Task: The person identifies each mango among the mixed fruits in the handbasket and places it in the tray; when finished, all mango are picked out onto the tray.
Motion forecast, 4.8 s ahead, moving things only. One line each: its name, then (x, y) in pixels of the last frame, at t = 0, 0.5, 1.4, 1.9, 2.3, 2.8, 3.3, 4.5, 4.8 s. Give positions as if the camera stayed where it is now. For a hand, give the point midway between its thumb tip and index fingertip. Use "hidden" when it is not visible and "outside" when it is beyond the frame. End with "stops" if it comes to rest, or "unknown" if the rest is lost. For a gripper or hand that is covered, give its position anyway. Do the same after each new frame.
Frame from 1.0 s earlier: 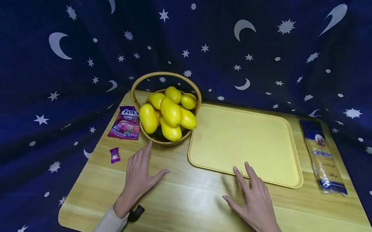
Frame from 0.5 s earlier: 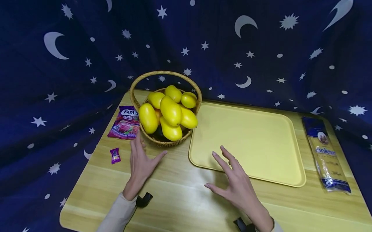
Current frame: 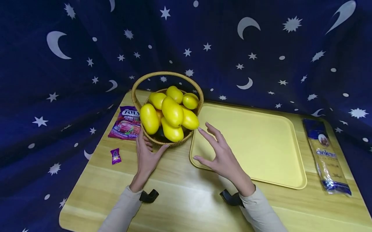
yellow mango: (173, 111) (173, 111) (171, 111) (174, 112) (181, 116) (189, 122) (206, 126) (210, 118) (210, 118)
right hand: (201, 145) (182, 123) (171, 117) (173, 118) (182, 123) (191, 131) (211, 133) (213, 120) (213, 120)

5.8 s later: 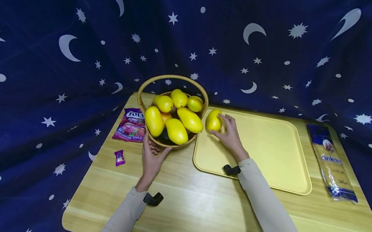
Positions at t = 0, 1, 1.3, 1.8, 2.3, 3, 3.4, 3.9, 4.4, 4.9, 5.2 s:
yellow mango: (190, 120) (190, 120) (188, 120) (188, 121) (192, 124) (199, 131) (203, 134) (210, 135) (228, 133) (237, 124) (234, 123)
right hand: (219, 123) (196, 126) (194, 126) (194, 125) (198, 129) (206, 137) (210, 140) (217, 142) (234, 139) (242, 126) (238, 126)

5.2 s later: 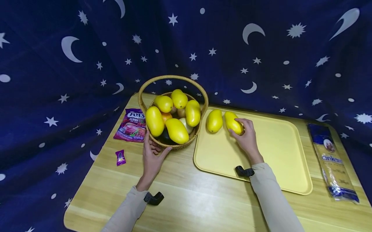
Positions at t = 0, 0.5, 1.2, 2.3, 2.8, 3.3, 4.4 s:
yellow mango: (177, 131) (177, 131) (177, 131) (177, 131) (177, 131) (177, 130) (188, 128)
right hand: (238, 126) (236, 125) (235, 126) (199, 133) (180, 134) (178, 133) (192, 132)

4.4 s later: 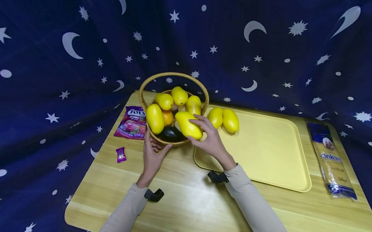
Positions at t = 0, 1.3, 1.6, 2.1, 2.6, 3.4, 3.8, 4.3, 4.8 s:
yellow mango: (189, 126) (247, 119) (249, 119) (247, 122) stops
right hand: (193, 130) (253, 122) (255, 120) (252, 122) (251, 123) (252, 122) (228, 123) (197, 126) (191, 118)

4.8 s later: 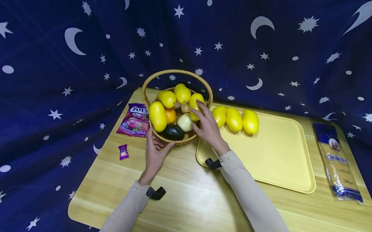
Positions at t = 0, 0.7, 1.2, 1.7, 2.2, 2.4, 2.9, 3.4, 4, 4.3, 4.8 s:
yellow mango: (196, 106) (196, 107) (197, 114) (195, 113) (194, 114) (193, 114) (194, 116) (201, 119) (226, 119) (248, 118) (271, 119)
right hand: (194, 116) (196, 114) (198, 119) (196, 120) (193, 122) (192, 122) (193, 125) (202, 130) (227, 129) (248, 125) (272, 125)

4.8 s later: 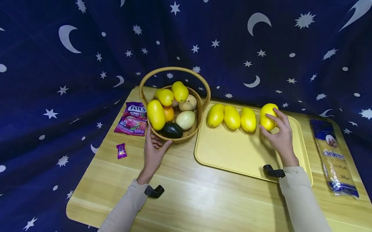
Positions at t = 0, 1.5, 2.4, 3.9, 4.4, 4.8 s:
yellow mango: (269, 117) (265, 124) stops
right hand: (270, 122) (270, 124) (198, 126) (156, 114) stops

